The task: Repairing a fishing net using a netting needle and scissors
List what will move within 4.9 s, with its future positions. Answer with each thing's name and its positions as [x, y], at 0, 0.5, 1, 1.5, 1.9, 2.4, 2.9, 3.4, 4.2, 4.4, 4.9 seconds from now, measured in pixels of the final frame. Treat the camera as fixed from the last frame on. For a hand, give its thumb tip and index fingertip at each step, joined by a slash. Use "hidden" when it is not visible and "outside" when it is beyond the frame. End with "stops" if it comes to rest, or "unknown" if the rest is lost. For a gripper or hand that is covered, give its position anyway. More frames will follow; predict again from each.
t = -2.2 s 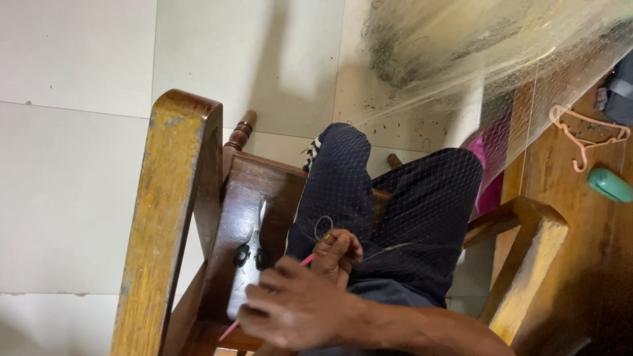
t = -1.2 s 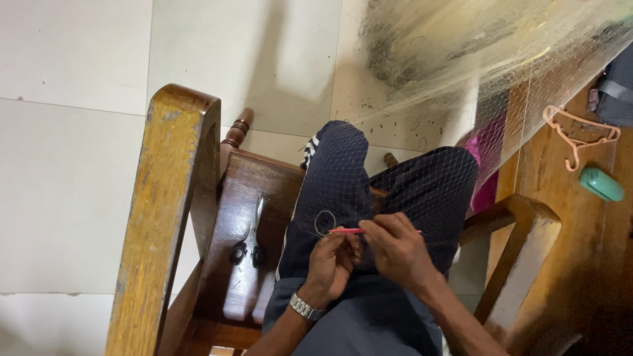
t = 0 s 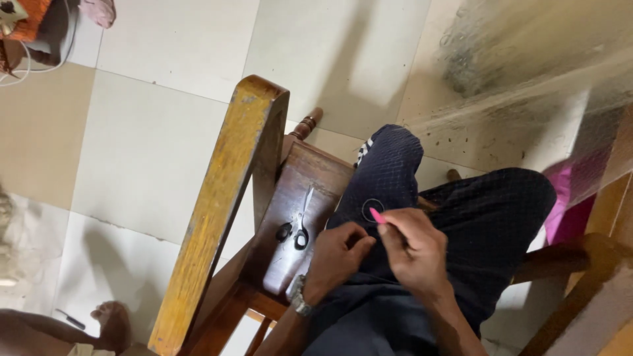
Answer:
pink netting needle: [379, 218] [491, 215] [407, 246] [347, 205] [365, 219] [360, 217] [337, 205] [346, 213] [344, 216] [344, 217] [332, 212]
black-handled scissors: [299, 222] [300, 212] [356, 263] [365, 257] [371, 268] [373, 269] [419, 286] [407, 264] [407, 254] [406, 254] [390, 257]
left hand: [372, 239]/[370, 239] [299, 227]/[293, 215] [357, 243]/[364, 252] [354, 232]/[361, 243] [367, 253]/[373, 262] [369, 249]/[376, 257] [343, 222]/[358, 231] [353, 236]/[367, 247] [350, 239]/[366, 250] [350, 239]/[366, 251] [344, 233]/[352, 246]
right hand: [383, 224]/[379, 218] [488, 210]/[496, 207] [412, 237]/[406, 241] [391, 266]/[380, 260] [375, 292]/[371, 270] [378, 292]/[370, 268] [424, 321]/[397, 287] [420, 293]/[384, 274] [411, 273]/[385, 261] [408, 272]/[384, 261] [376, 282]/[375, 266]

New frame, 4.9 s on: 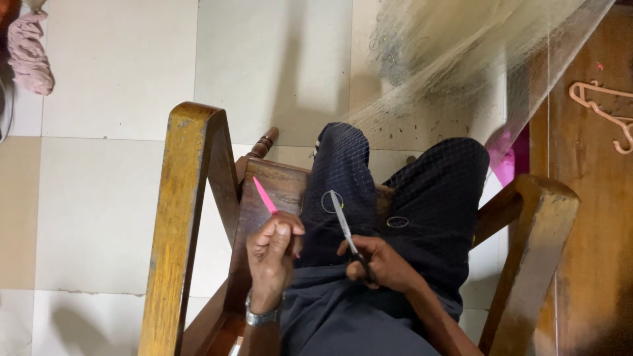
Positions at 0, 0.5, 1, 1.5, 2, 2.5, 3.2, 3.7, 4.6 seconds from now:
pink netting needle: [271, 206] [289, 197] [257, 207] [259, 207] [265, 221] stops
black-handled scissors: [350, 243] [285, 225] [275, 220] [277, 265] [274, 256] stops
translucent fishing net with rings: [445, 87] [445, 87] [466, 77] [479, 60] outside [497, 35] outside outside [451, 38]
left hand: [287, 223]/[300, 235] [304, 222]/[298, 230] [286, 225]/[266, 221] [276, 227]/[268, 213] [313, 213]/[332, 226] [328, 132]/[331, 125] [157, 63]/[154, 39] [380, 249]/[391, 251] [362, 226]/[370, 227]
right hand: [342, 269]/[339, 256] [307, 273]/[294, 230] [351, 249]/[359, 214] [378, 233]/[378, 236] [479, 233]/[469, 237] [540, 318]/[532, 320] outside [609, 187]/[612, 174] [448, 245]/[453, 249]

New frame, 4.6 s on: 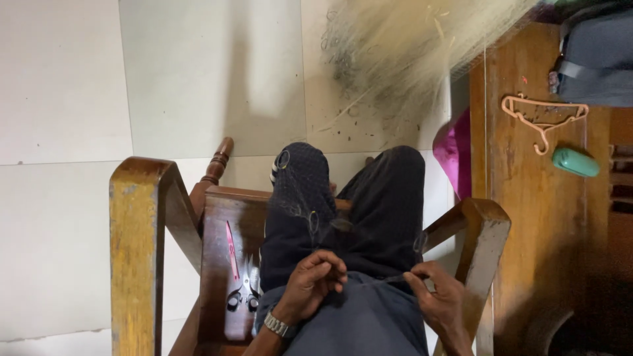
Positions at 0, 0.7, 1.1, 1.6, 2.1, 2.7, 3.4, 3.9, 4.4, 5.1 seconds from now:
translucent fishing net with rings: [401, 84] [399, 94] [402, 81] [403, 85] [407, 88] [408, 71] [408, 68] [419, 72] [425, 58] [402, 71]
left hand: [331, 264]/[337, 262] [318, 247]/[320, 245] [317, 257]/[319, 258] [292, 264]/[294, 262] [249, 252]/[253, 246] [331, 275]/[332, 277] [306, 154]/[328, 153] [210, 110]/[217, 103] [309, 217]/[317, 214] [342, 256]/[349, 252]
right hand: [407, 272]/[412, 276] [427, 301]/[425, 300] [413, 278]/[424, 255] [333, 269]/[331, 251] [403, 253]/[422, 229] [325, 270]/[317, 250] [450, 340]/[443, 328] outside [560, 187]/[557, 187] [344, 284]/[344, 249]

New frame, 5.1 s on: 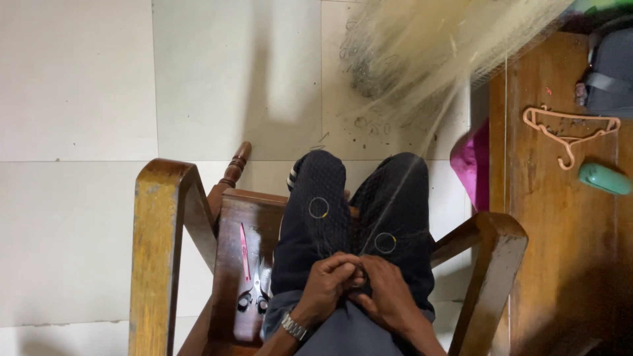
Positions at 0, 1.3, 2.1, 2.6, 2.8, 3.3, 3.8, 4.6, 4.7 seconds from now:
translucent fishing net with rings: [420, 84] [419, 82] [412, 90] [409, 91] [409, 94] [409, 97] [413, 90] [418, 89] [419, 88]
left hand: [354, 266]/[360, 262] [217, 171]/[217, 161] [323, 259]/[330, 256] [318, 253]/[325, 250] [311, 254]/[318, 250] [303, 254]/[311, 254] [329, 224]/[341, 216] [259, 189]/[258, 190] [262, 222]/[264, 221]
right hand: [355, 294]/[356, 259] [527, 294]/[516, 294] [529, 227]/[525, 207] [357, 284]/[357, 257] [367, 281]/[371, 263] [377, 286]/[374, 276] [412, 314]/[411, 318] [471, 304]/[486, 316] [453, 296]/[454, 285]

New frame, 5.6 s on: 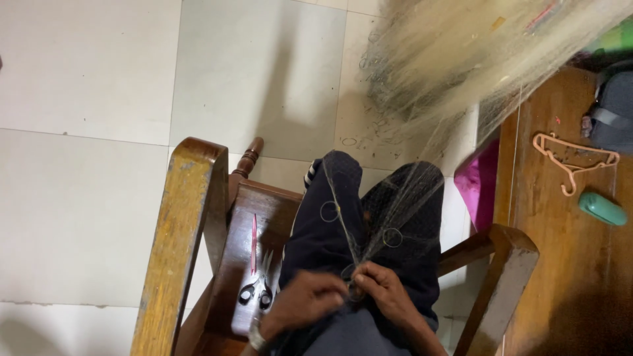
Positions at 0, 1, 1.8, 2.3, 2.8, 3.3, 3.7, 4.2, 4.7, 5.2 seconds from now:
translucent fishing net with rings: [440, 109] [472, 107] [421, 101] [419, 103] [423, 101] [428, 106] [426, 111] [429, 110] [432, 122] [424, 126]
left hand: [340, 299]/[348, 298] [301, 161]/[299, 148] [263, 235]/[264, 224] [262, 230]/[266, 220] [263, 227]/[267, 214] [275, 223]/[277, 216] [275, 228]/[276, 219] [303, 236]/[300, 219] [340, 286]/[346, 274] [339, 283]/[346, 280]
right hand: [356, 276]/[354, 285] outside [443, 280]/[438, 267] [348, 254]/[352, 232] [341, 255]/[337, 246] [369, 275]/[361, 270] [361, 301]/[356, 295] [348, 293]/[344, 286] [352, 287]/[344, 281] [359, 261]/[360, 261]

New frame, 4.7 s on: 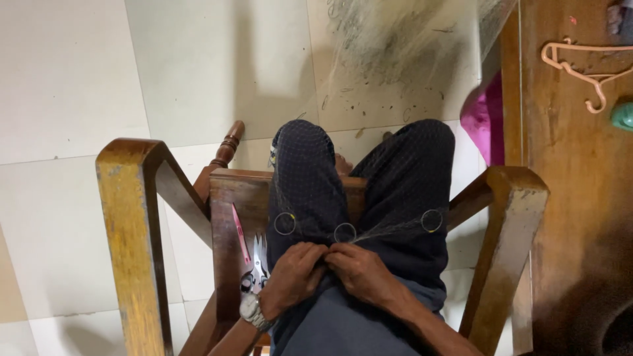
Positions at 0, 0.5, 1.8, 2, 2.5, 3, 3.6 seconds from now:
translucent fishing net with rings: [396, 57] [386, 65] [380, 73] stops
left hand: [323, 265]/[328, 250] [320, 262]/[327, 258] [324, 283]/[330, 283] stops
right hand: [335, 263]/[327, 259] [343, 234]/[346, 234] [347, 242]/[363, 247] [356, 237]/[361, 239] [373, 227]/[366, 230] [374, 244]/[364, 233] [377, 227]/[371, 230]

